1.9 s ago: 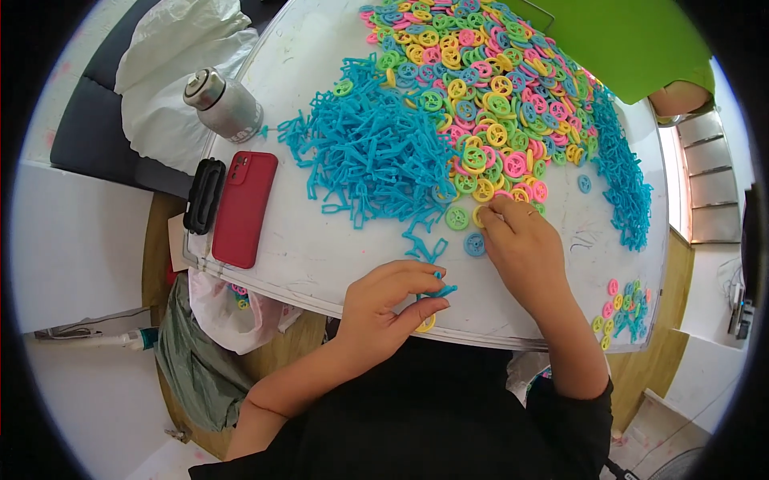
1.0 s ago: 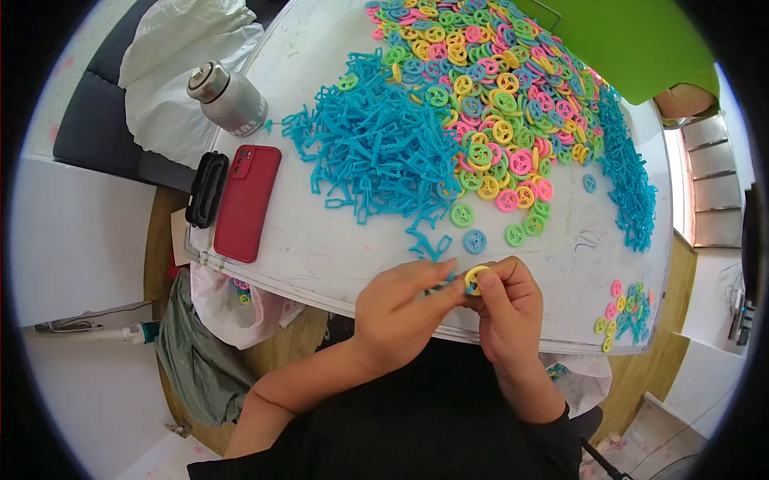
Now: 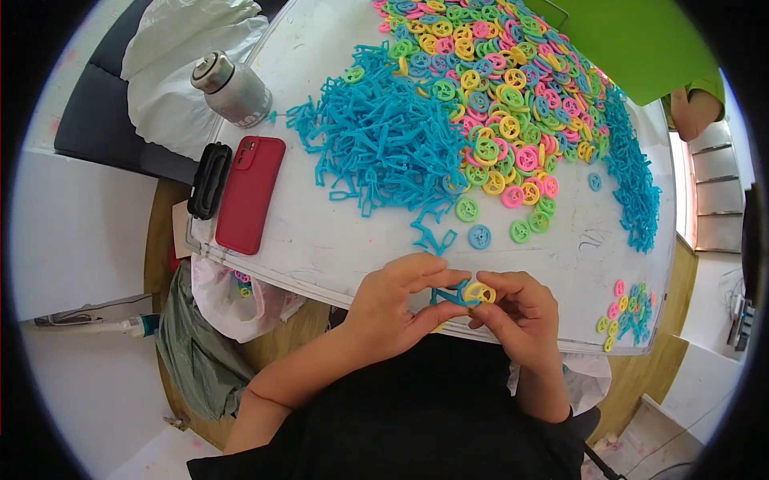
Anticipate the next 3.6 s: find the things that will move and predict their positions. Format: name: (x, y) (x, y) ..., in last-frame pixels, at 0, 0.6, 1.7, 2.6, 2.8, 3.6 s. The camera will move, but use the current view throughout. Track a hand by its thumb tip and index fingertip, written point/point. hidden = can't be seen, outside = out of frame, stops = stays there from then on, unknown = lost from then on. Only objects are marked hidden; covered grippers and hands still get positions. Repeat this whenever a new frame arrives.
blue plastic toy bike frame: (434, 240) (434, 240) (418, 292) (451, 288) (454, 287) (458, 294)
green plastic wheel: (538, 221) (538, 221) (538, 221) (531, 236) (505, 289) (481, 279)
left hand: (458, 309)/(459, 274) (448, 315)/(446, 285) (395, 303)/(392, 266) (446, 285)/(454, 274) (450, 282)/(458, 275) (460, 298)/(460, 289)
right hand: (478, 309)/(479, 275) (470, 304)/(467, 266) (429, 315)/(423, 304) (541, 243)/(544, 227) (508, 289)/(508, 265) (483, 280)/(479, 258)

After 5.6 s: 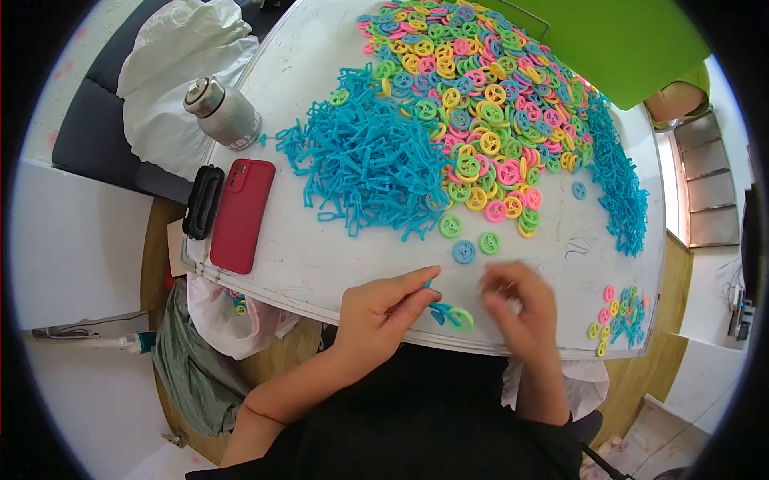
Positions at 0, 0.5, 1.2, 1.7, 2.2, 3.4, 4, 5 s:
blue plastic toy bike frame: (437, 308) (439, 305) (445, 312) (452, 303) (449, 316) hidden hidden hidden
green plastic wheel: (460, 319) (456, 326) (461, 339) (453, 317) (443, 331) hidden hidden hidden
green plastic wheel: (489, 242) (490, 247) (466, 300) (465, 290) (462, 305) hidden hidden hidden
blue plastic toy bike frame: hidden hidden hidden hidden hidden hidden (409, 261) (427, 294)
left hand: (423, 295)/(431, 269) (431, 297)/(436, 286) (443, 306)/(448, 291) (447, 310)/(443, 300) (441, 316)/(438, 303) (233, 311)/(228, 301) (380, 286)/(399, 271) (428, 330)/(443, 301)
right hand: (478, 308)/(484, 271) (495, 259)/(496, 237) (471, 299)/(469, 292) (468, 290)/(465, 276) (457, 323)/(457, 283) (465, 271)/(463, 234) (471, 287)/(470, 261) (452, 316)/(449, 300)

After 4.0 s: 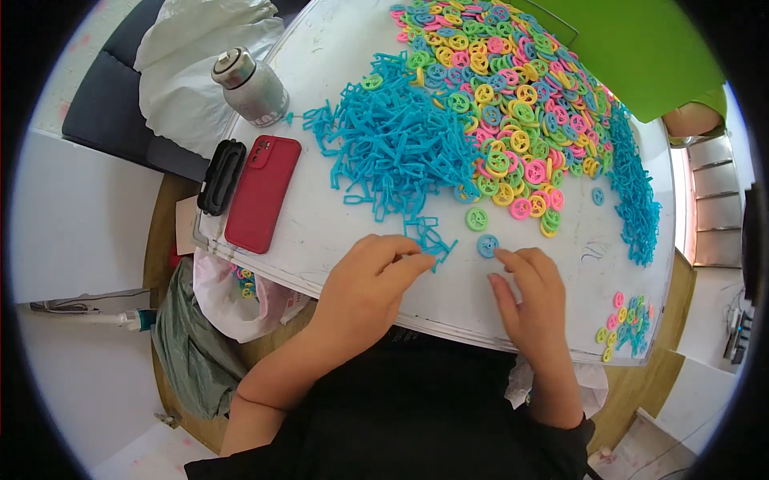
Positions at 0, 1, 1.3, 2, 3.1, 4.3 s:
blue plastic toy bike frame: (437, 251) (451, 286) (455, 285) (465, 281) (454, 288) (440, 297)
blue plastic wheel: (488, 246) (488, 246) (488, 246) (490, 278) (479, 286) (459, 304)
left hand: (405, 274)/(427, 260) (448, 322)/(467, 293) (453, 317)/(468, 293) (457, 293)/(462, 274) (463, 304)/(456, 261) (432, 300)/(444, 287)
right hand: (493, 282)/(496, 256) (472, 310)/(471, 293) (475, 314)/(475, 297) (492, 277)/(495, 259) (482, 301)/(479, 267) (478, 221)/(486, 199)

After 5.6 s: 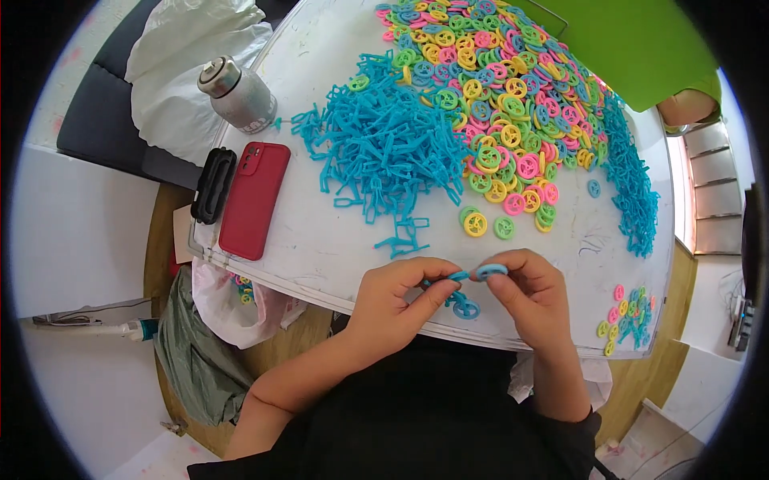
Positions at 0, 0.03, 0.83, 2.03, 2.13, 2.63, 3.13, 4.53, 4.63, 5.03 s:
blue plastic toy bike frame: (449, 286) (451, 286) (465, 294) (193, 304) (213, 289) hidden hidden hidden hidden hidden
blue plastic wheel: (465, 308) (467, 309) (462, 308) (199, 317) (218, 297) hidden hidden hidden hidden hidden
blue plastic wheel: (491, 270) (490, 274) (483, 281) (194, 290) (210, 280) hidden hidden hidden hidden hidden
blue plastic toy bike frame: (400, 244) (400, 244) (400, 244) (400, 244) (400, 244) (400, 244) (456, 313) (470, 298) stops
green plastic wheel: (503, 227) (503, 227) (503, 227) (503, 227) (503, 227) (503, 227) (503, 227) (491, 284) stops
left hand: (447, 287)/(453, 273) (448, 287)/(455, 273) (458, 300)/(460, 288) (189, 289)/(188, 289) (197, 287)/(193, 284) (388, 271)/(387, 243) (439, 324)/(440, 299) (468, 296)/(472, 281) (467, 299)/(470, 282) (464, 303)/(466, 289)
right hand: (497, 274)/(488, 264) (494, 276)/(485, 265) (484, 282)/(481, 261) outside/(416, 472) unknown

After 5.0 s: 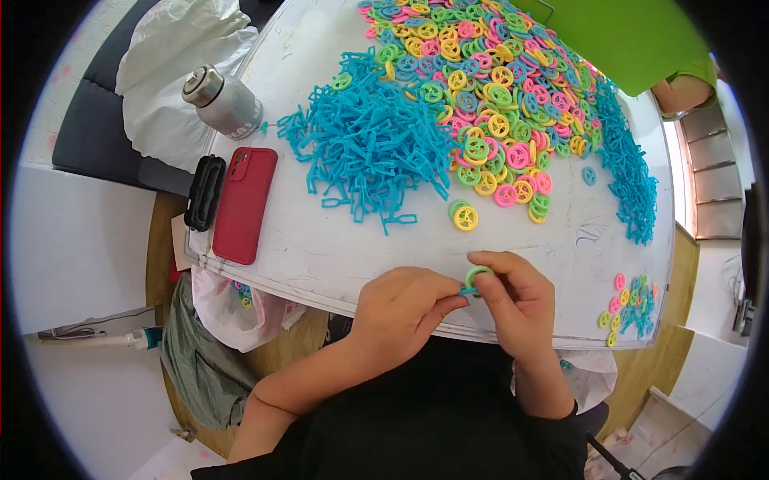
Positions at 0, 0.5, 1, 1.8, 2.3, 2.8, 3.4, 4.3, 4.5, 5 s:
blue plastic toy bike frame: (466, 292) (462, 300) (437, 294) (435, 293) (434, 282) (431, 271) (446, 273) (440, 281) (439, 286) (437, 287)
green plastic wheel: (478, 280) (473, 290) (456, 274) (421, 320) (423, 316) (423, 305) (430, 307) (432, 315) (429, 318) (272, 322)
green plastic wheel: (458, 210) (458, 210) (458, 210) (458, 210) (458, 210) (462, 234) (468, 268) (467, 275) (463, 280) (455, 284)
yellow plastic wheel: (465, 217) (465, 217) (465, 217) (465, 217) (496, 216) (497, 230) stops
left hand: (457, 300)/(457, 286) (451, 302)/(447, 291) (439, 286)/(434, 279) (436, 305)/(436, 282) (434, 293)/(438, 274) (428, 281)/(432, 264) (436, 283)/(443, 265) (445, 296)/(437, 255) (447, 303)/(442, 267) (443, 299)/(434, 270)
right hand: (478, 278)/(477, 264) (467, 307)/(471, 266) (477, 305)/(475, 272) (474, 231)/(483, 205) (476, 242)/(483, 208) (464, 257)/(454, 229) (468, 269)/(466, 263) (471, 287)/(467, 250) (470, 297)/(460, 260) (467, 297)/(456, 265)

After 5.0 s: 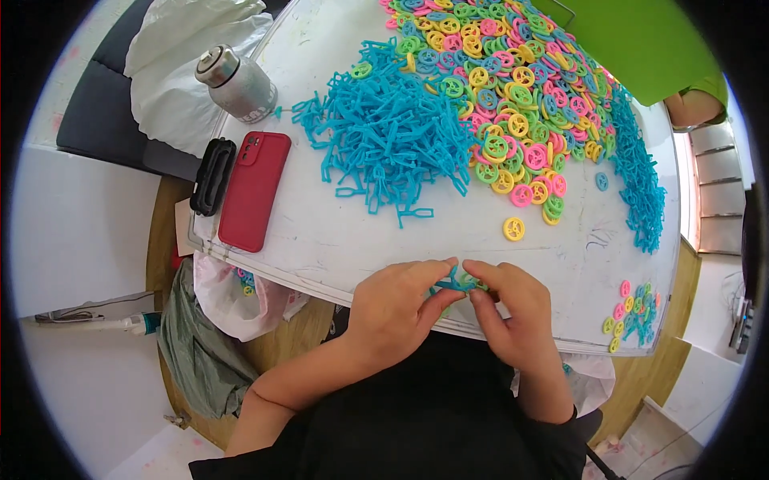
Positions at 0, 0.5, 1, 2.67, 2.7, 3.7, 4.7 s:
blue plastic toy bike frame: (449, 283) (190, 287) hidden hidden hidden hidden hidden
green plastic wheel: (275, 312) (193, 302) hidden hidden hidden hidden hidden
green plastic wheel: (470, 281) (190, 272) hidden hidden hidden hidden hidden
blue plastic toy bike frame: (415, 214) (415, 214) (415, 214) (449, 267) (445, 264) (470, 264) (452, 279)
green plastic wheel: hidden hidden hidden hidden hidden (492, 267) (477, 275)
left hand: (454, 296)/(449, 266) (193, 284)/(183, 272) (369, 310)/(374, 293) (448, 275)/(449, 261) (443, 274)/(445, 260) (464, 278)/(472, 259) (460, 296)/(458, 263)
right hand: (479, 295)/(471, 263) (520, 271)/(520, 238) (511, 233)/(509, 207) (497, 170)/(499, 152) (499, 175)/(501, 158) (504, 258)/(496, 257) (481, 289)/(477, 255)

